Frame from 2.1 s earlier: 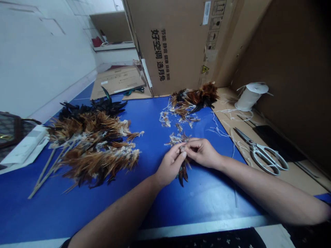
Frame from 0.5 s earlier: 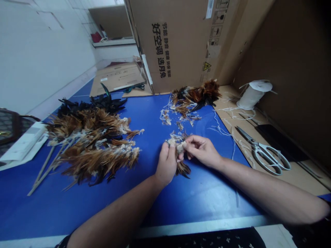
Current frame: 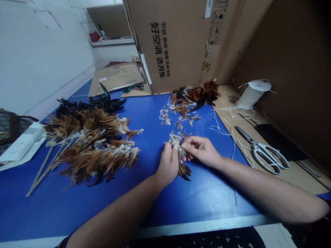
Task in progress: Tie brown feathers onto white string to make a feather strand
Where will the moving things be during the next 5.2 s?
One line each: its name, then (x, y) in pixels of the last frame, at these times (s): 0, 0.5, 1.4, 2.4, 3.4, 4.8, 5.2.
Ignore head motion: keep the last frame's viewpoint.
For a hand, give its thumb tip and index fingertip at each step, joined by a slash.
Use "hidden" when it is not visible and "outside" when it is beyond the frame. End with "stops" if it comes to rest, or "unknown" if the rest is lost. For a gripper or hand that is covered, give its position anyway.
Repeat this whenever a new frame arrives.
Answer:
small brown feather tuft: (175, 147) (168, 145) (182, 149) (182, 149) (183, 149) (180, 149) (183, 151)
bunch of brown feathers: (184, 167) (187, 191) stops
left hand: (178, 145)/(176, 151) (169, 138)/(172, 146) (185, 149)/(186, 154) (186, 150)/(186, 156) (186, 148)/(186, 154) (184, 147)/(182, 153) (186, 148)/(183, 159)
right hand: (183, 147)/(183, 148) (182, 170)/(183, 169) (185, 147)/(181, 138) (185, 148)/(179, 140) (189, 139)/(189, 143) (187, 151)/(177, 145) (189, 151)/(186, 154)

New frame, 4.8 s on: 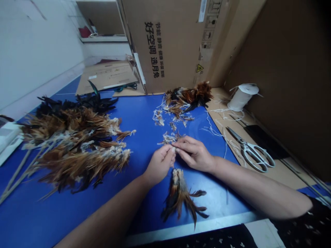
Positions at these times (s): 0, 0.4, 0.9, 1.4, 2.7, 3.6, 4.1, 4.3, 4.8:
length of white string: (226, 152) (226, 152) (226, 152) (226, 152) (226, 152) (226, 152) (226, 152) (226, 152) (226, 159)
left hand: (177, 148)/(175, 154) (179, 149)/(176, 160) (177, 153)/(178, 158) (174, 146)/(174, 156) (176, 147)/(177, 153) (180, 151)/(179, 158) (176, 152)/(177, 152) (173, 148)/(174, 150) (171, 145)/(173, 147)
right hand: (180, 152)/(171, 145) (182, 151)/(179, 155) (180, 148)/(178, 149) (178, 151)/(174, 148) (181, 147)/(175, 141) (181, 149)/(176, 152) (185, 139)/(182, 137) (208, 126)/(208, 128) (217, 131)/(216, 131)

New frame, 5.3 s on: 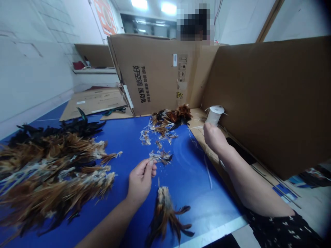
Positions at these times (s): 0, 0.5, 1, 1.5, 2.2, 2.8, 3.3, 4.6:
small brown feather tuft: (152, 161) (149, 158) (151, 162) (151, 163) (154, 171) (162, 175) stops
length of white string: (205, 158) (197, 150) (198, 157) (182, 141) (169, 159) (168, 169) (170, 169) (174, 177)
left hand: (153, 161)/(156, 163) (149, 160)/(156, 159) (152, 161)/(157, 163) (153, 162)/(157, 164) (156, 161)/(161, 165) (166, 168)/(168, 177) (166, 171)/(168, 180) (164, 169)/(165, 177)
right hand: (205, 131)/(204, 131) (175, 152)/(174, 154) (214, 126)/(214, 124) (186, 142)/(187, 142) (176, 158)/(174, 160) (171, 174)/(163, 162) stops

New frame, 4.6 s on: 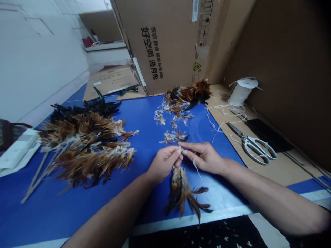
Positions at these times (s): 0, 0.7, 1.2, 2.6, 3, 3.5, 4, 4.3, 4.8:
small brown feather tuft: (178, 155) (174, 153) (182, 158) (179, 156) (177, 155) (185, 162) (180, 155) stops
length of white string: (194, 158) (185, 147) (186, 152) (185, 150) (184, 150) (189, 158) (183, 148) stops
left hand: (181, 150)/(182, 157) (179, 144)/(182, 147) (187, 154)/(185, 163) (183, 149)/(185, 155) (182, 148)/(183, 152) (186, 160)/(187, 166) (182, 148)/(184, 156) (182, 152)/(184, 157) (180, 156)/(183, 150)
right hand: (186, 154)/(178, 144) (191, 148)/(191, 150) (187, 154)/(183, 150) (188, 150)/(190, 155) (189, 152)/(192, 156) (189, 156)/(193, 160) (184, 150)/(184, 151) stops

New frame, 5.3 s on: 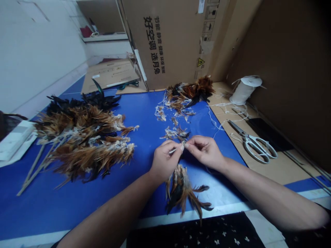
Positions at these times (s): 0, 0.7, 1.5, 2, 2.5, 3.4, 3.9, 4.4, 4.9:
small brown feather tuft: (179, 152) (181, 155) (180, 155) (182, 158) (181, 161) (184, 170) (186, 171) (184, 165) (184, 166)
length of white string: (185, 145) (203, 166) (205, 169) (207, 169) (207, 168) (194, 152) (187, 151) (184, 143) (184, 143)
left hand: (182, 147)/(184, 151) (182, 149)/(183, 152) (179, 145)/(180, 146) (181, 148)/(184, 148) (182, 147)/(180, 148) (192, 156)/(183, 154) (195, 161)/(191, 161) (188, 153)/(185, 151) (188, 152)/(184, 151)
right hand: (185, 145)/(187, 150) (184, 147)/(186, 152) (183, 145)/(184, 149) (184, 144)/(184, 148) (184, 147)/(186, 150) (194, 150)/(201, 151) (189, 147)/(188, 150) stops

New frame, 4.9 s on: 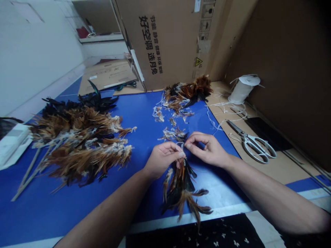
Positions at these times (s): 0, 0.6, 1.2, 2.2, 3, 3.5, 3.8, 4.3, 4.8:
small brown feather tuft: (182, 167) (180, 167) (180, 165) (180, 156) (179, 157) (179, 157) (180, 158) (182, 159) (182, 160)
length of white string: (182, 145) (183, 154) (184, 151) (185, 149) (189, 150) (187, 148) stops
right hand: (186, 148)/(187, 150) (186, 157)/(185, 159) (184, 150)/(185, 150) (184, 152)/(182, 150) (191, 148)/(196, 152) (186, 154)/(184, 155) (186, 152)/(184, 152) (190, 156)/(190, 155) (189, 153)/(190, 154)

